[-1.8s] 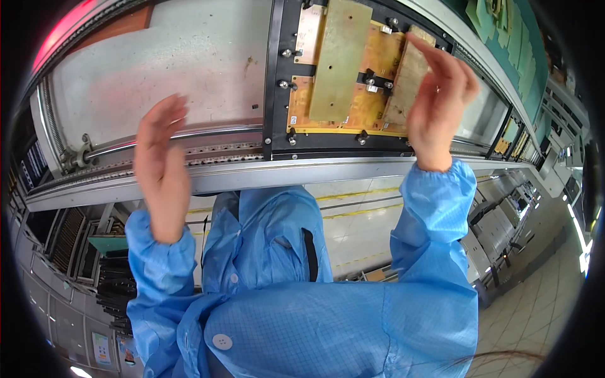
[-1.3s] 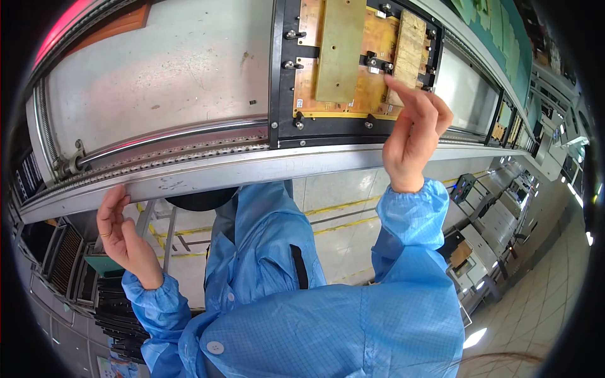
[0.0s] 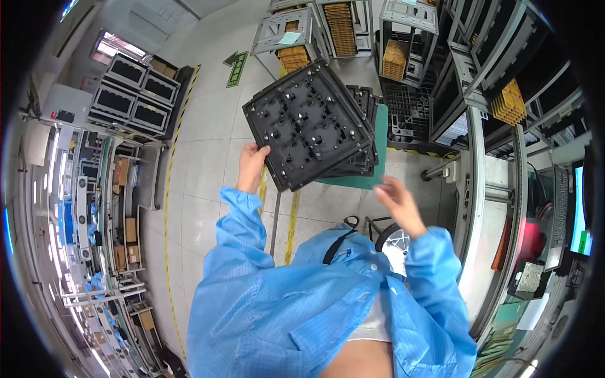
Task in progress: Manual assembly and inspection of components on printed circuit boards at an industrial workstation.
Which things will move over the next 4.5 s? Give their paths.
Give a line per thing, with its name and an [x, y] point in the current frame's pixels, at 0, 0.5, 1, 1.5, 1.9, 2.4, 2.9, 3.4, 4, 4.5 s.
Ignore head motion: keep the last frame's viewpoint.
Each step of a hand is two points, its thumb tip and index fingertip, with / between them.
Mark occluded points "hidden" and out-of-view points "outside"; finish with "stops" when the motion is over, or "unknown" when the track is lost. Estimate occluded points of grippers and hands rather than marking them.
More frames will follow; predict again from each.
black PCB carrier tray: [302, 123] [427, 173] [475, 245] [465, 233] [489, 260] [489, 260] [489, 260] [489, 260] [489, 260] [460, 262]
black PCB carrier tray: [354, 151] [354, 151] [354, 151] [354, 151] [293, 120] [325, 127] [455, 188] [478, 168] [481, 171] [497, 173]
left hand: [270, 148]/[266, 143] [324, 133]/[347, 136] [474, 206]/[458, 199] [475, 212]/[468, 194] [262, 137]/[247, 133] [293, 144]/[285, 133] [428, 126]/[423, 120] [480, 123]/[472, 131] [483, 129]/[473, 133] [476, 68]/[468, 73]
right hand: [385, 191]/[389, 179] [427, 224]/[446, 202] [454, 274]/[469, 270] [450, 280]/[459, 274] [407, 200]/[409, 193] [356, 157]/[363, 151] [462, 232]/[480, 219] [487, 203]/[475, 212] [485, 199]/[480, 210] [460, 302]/[450, 297]

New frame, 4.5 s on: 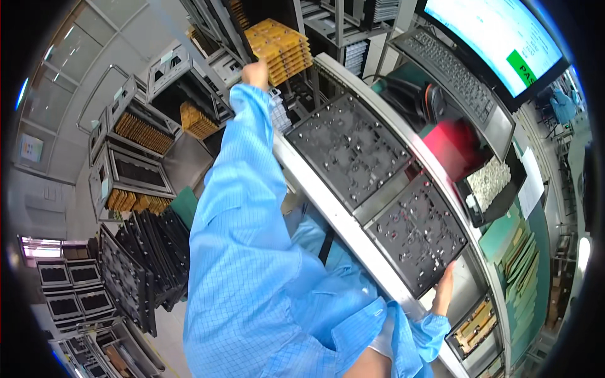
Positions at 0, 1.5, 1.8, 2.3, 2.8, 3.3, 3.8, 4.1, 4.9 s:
yellow circuit board strip: hidden [463, 159] [439, 168] [447, 152] [469, 160] [430, 195] [430, 201] stops
yellow circuit board strip: hidden [439, 145] [407, 158] [416, 147] [371, 128] [363, 143] [409, 206] [413, 230] [422, 233]
yellow circuit board strip: hidden hidden hidden hidden hidden hidden hidden [290, 33] [412, 170]
yellow circuit board strip: hidden hidden hidden hidden hidden hidden hidden [274, 43] [378, 160]
left hand: [262, 55]/[261, 68] [351, 168]/[363, 166] [396, 171]/[395, 145] [418, 148]/[405, 123] [359, 103]/[349, 96] [340, 123]/[335, 107] [345, 137]/[346, 125] [275, 58]/[274, 65] [356, 190]/[352, 196]
right hand: [453, 264]/[442, 264] [456, 177]/[462, 165] [424, 228]/[436, 199] [431, 157]/[448, 143] [470, 172]/[478, 163] [427, 199]/[435, 186] [429, 227]/[429, 205] [433, 248]/[434, 226] [423, 181]/[422, 163]

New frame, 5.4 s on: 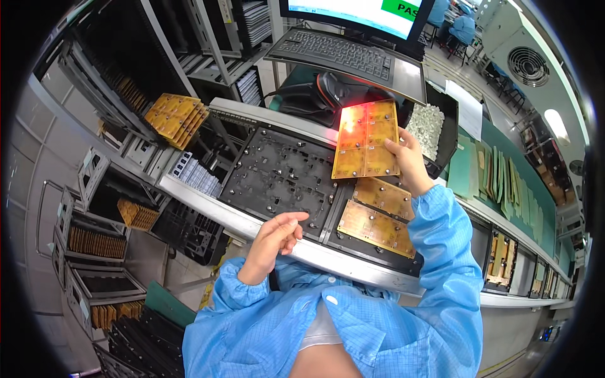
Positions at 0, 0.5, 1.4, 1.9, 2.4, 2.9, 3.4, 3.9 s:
black PCB carrier tray: [376, 217] [376, 217] [376, 217] [376, 217] [376, 217] [376, 217] [396, 222] [340, 204]
black PCB carrier tray: [282, 178] [282, 178] [282, 178] [282, 178] [282, 178] [282, 178] [302, 175] [256, 167]
yellow circuit board strip: [382, 138] [367, 161] [286, 93] [313, 144] [251, 150] stops
yellow circuit board strip: [352, 142] [320, 179] [248, 115] [186, 204] [215, 202] [294, 192] [234, 175] [234, 175]
left hand: [293, 221]/[307, 216] [342, 183]/[339, 165] [274, 114]/[254, 108] [183, 192]/[171, 187] [216, 193]/[206, 183] [198, 208]/[194, 196] [337, 225]/[350, 191] [288, 211]/[295, 181]
right hand: [386, 140]/[386, 127] [380, 195]/[380, 157] [287, 113]/[300, 98] [323, 150]/[320, 128] [279, 197]/[278, 158] [329, 197]/[317, 176] [442, 230]/[445, 224] [392, 225]/[398, 208]

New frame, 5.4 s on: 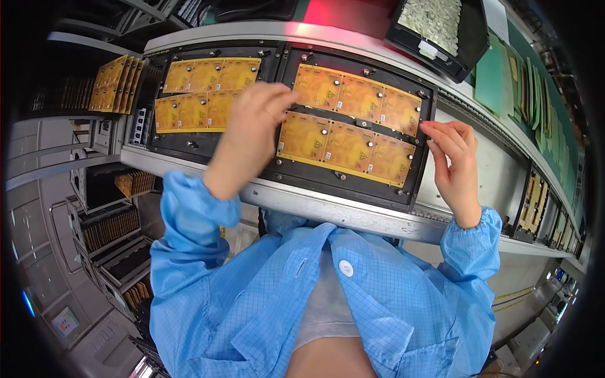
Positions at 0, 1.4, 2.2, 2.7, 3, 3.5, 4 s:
left hand: [280, 121]/[296, 97] [319, 175]/[329, 164] [291, 162]/[294, 129] [351, 123]/[354, 102] [347, 127]/[352, 96] [370, 145]/[366, 102] [369, 149]/[371, 101]
right hand: [438, 145]/[426, 127] [413, 146]/[391, 128] [431, 148]/[428, 129] [412, 133]/[427, 122] [427, 102]/[430, 99] [427, 94]/[434, 94] [391, 75]/[403, 71]

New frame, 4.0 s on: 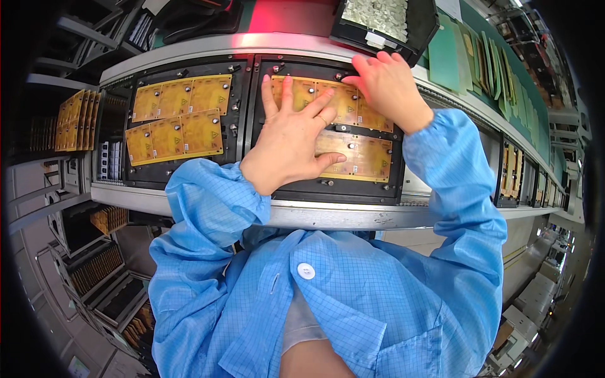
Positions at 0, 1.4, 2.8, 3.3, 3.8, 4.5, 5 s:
left hand: [336, 156]/[332, 108] [281, 116]/[272, 96] [275, 166]/[281, 158] [334, 171]/[322, 118] [333, 145]/[324, 111] [322, 155]/[319, 131] [344, 161]/[339, 130]
right hand: [351, 78]/[363, 72] [365, 133]/[329, 112] [331, 164]/[328, 152] [348, 126]/[363, 120] [410, 169]/[409, 159] [406, 142]/[416, 133] [400, 122]/[407, 131]

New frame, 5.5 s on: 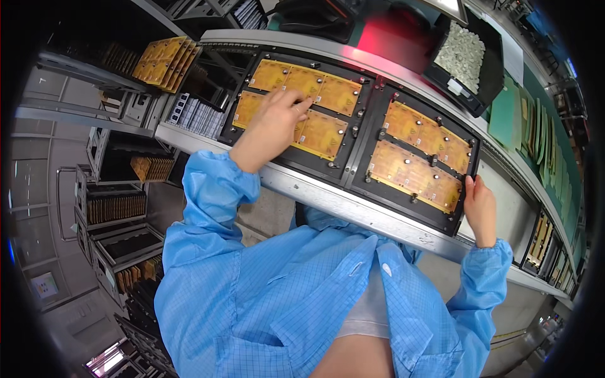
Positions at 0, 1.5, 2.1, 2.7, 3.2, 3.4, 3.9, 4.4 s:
yellow circuit board strip: [305, 86] [320, 89] stops
yellow circuit board strip: [291, 126] [309, 134] [314, 138] stops
left hand: [300, 117]/[310, 103] [320, 136]/[307, 110] [307, 108]/[297, 72] [285, 69]/[281, 65] [306, 107]/[311, 93] [315, 121]/[317, 97] [313, 111]/[316, 96] [307, 100]/[319, 99]
right hand: [470, 177]/[472, 187] [372, 96]/[354, 74] [388, 136]/[358, 105] [348, 83]/[354, 80] [397, 99]/[410, 90] [396, 100]/[404, 93] [383, 117]/[404, 119] [386, 123]/[391, 123]

